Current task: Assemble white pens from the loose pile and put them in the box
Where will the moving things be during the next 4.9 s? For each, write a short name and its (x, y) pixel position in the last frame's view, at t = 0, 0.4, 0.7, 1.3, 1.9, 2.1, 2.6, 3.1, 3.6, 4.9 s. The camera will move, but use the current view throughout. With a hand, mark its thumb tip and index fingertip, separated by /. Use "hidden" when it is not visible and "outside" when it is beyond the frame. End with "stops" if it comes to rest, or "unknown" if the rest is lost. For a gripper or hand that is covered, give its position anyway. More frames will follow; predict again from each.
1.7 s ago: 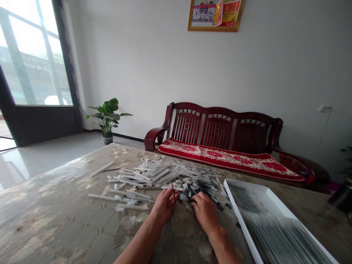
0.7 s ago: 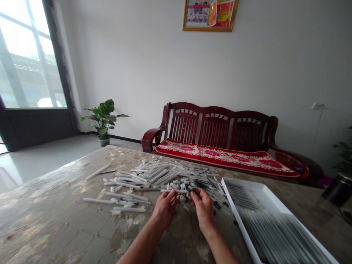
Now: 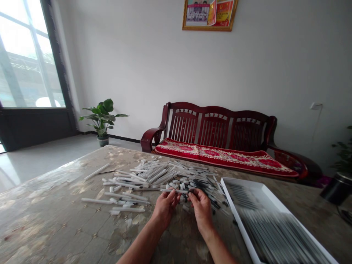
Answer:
left hand: (176, 190)/(173, 190) (178, 189)/(174, 190) (179, 191)/(175, 191) (180, 191)/(175, 191) (179, 190)/(175, 190) (179, 190)/(175, 190) (178, 189)/(175, 190) (180, 191)/(176, 190) (181, 189)/(184, 196) (170, 185)/(167, 184)
right hand: (189, 192)/(189, 191) (190, 193)/(189, 197) (192, 192)/(190, 204) (192, 192)/(190, 203) (190, 193)/(190, 201) (191, 192)/(190, 203) (190, 193)/(190, 203) (191, 191)/(191, 204) (195, 191)/(195, 204) (191, 193)/(190, 191)

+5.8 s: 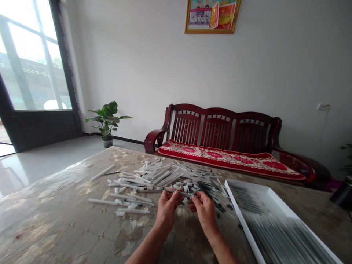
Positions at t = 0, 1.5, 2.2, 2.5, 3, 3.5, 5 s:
white pen: (181, 193) (300, 211) hidden hidden hidden hidden hidden
left hand: (180, 191)/(175, 192) (174, 191)/(173, 187) (167, 189)/(165, 186) (160, 188)/(158, 185) (158, 188)/(157, 184) (159, 188)/(158, 185) (189, 198)/(187, 196)
right hand: (191, 194)/(192, 197) (291, 202)/(299, 210) (262, 207)/(257, 207) (194, 201)/(190, 200) (182, 179)/(178, 177) (175, 182)/(171, 181) (214, 200)/(211, 195)

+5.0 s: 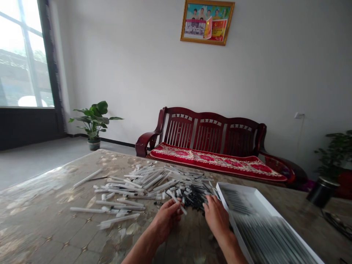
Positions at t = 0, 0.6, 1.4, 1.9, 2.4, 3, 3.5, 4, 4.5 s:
white pen: (177, 202) (166, 198) (165, 198) (161, 194) (167, 198) (172, 201) (175, 201) stops
left hand: (181, 203)/(179, 201) (169, 198)/(168, 196) (171, 195)/(168, 196) (164, 192)/(162, 192) (172, 196)/(170, 195) (176, 199)/(173, 199) (179, 199)/(174, 200) (180, 201)/(176, 201) (181, 200)/(177, 202)
right hand: (206, 204)/(203, 199) (209, 202)/(208, 202) (193, 205)/(190, 206) (215, 201)/(208, 197) (213, 205)/(210, 206) (189, 203)/(190, 200) (191, 206)/(189, 200) (190, 207)/(185, 198) (190, 204)/(189, 207)

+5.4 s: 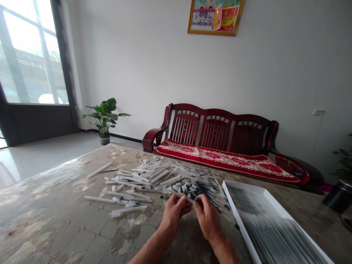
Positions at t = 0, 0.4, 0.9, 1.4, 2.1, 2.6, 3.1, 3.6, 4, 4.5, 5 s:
white pen: (182, 197) (182, 197) (183, 197) (199, 189) (197, 196) (192, 197) (191, 197) (191, 198) (194, 196) (184, 196) (184, 197)
left hand: (188, 195)/(184, 198) (188, 196)/(185, 199) (190, 198)/(186, 198) (176, 196)/(177, 194) (158, 198)/(162, 193) (163, 199)/(164, 197) (164, 194)/(168, 188) (173, 205)/(176, 203) (171, 188)/(171, 187) (170, 188)/(168, 187) (176, 189)/(172, 188)
right hand: (195, 200)/(194, 206) (194, 200)/(196, 210) (195, 197)/(193, 212) (205, 194)/(203, 202) (203, 198)/(201, 198) (201, 200)/(199, 200) (201, 201)/(199, 200) (201, 200)/(200, 199) (200, 199)/(201, 200) (195, 202)/(193, 199) (195, 205)/(191, 200)

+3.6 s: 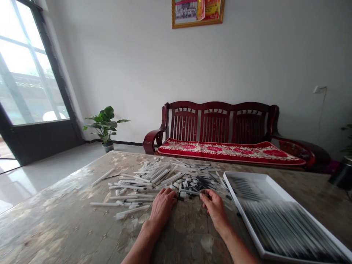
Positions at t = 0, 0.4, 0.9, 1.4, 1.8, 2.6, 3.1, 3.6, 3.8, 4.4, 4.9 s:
white pen: (191, 193) (193, 191) (184, 192) (183, 193) (184, 195) (251, 186) (301, 223) hidden hidden hidden hidden
left hand: (176, 201)/(178, 199) (171, 186)/(171, 184) (170, 185)/(169, 185) (175, 186)/(172, 185) (176, 187)/(174, 186) (170, 183)/(170, 180) (166, 183)/(167, 181) (154, 181)/(161, 182) (154, 184)/(159, 183) (163, 188)/(165, 185) (175, 186)/(176, 192)
right hand: (201, 194)/(201, 193) (200, 193)/(202, 193) (194, 196)/(193, 193) (194, 199)/(191, 195) (194, 197)/(196, 205) (263, 200)/(262, 204) (309, 234)/(307, 236) (228, 202)/(224, 203) (194, 186)/(191, 185) (177, 178)/(174, 179) (181, 190)/(172, 186)

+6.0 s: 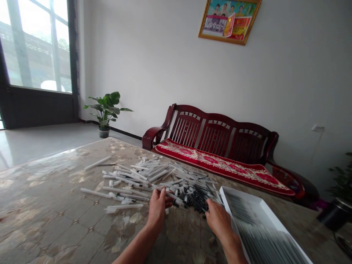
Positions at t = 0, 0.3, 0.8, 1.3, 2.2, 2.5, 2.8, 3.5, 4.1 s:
white pen: (169, 194) (169, 195) (162, 190) (161, 190) (173, 193) (172, 191) (174, 192) (175, 195) (176, 195)
small black pen tip: hidden hidden hidden hidden (197, 200) (190, 201) (189, 199) stops
left hand: (166, 188)/(166, 190) (167, 188)/(167, 191) (162, 188)/(163, 189) (161, 189)/(162, 189) (175, 190)/(172, 193) (171, 190)/(171, 192) (174, 190)/(172, 193) (178, 193)/(174, 194) (179, 194)/(175, 195)
right hand: (210, 212)/(206, 205) (211, 211)/(205, 206) (207, 198)/(203, 198) (204, 200)/(199, 200) (198, 202)/(194, 201) (193, 210)/(187, 200) (194, 208)/(187, 199) (191, 199)/(191, 196) (191, 199)/(192, 197)

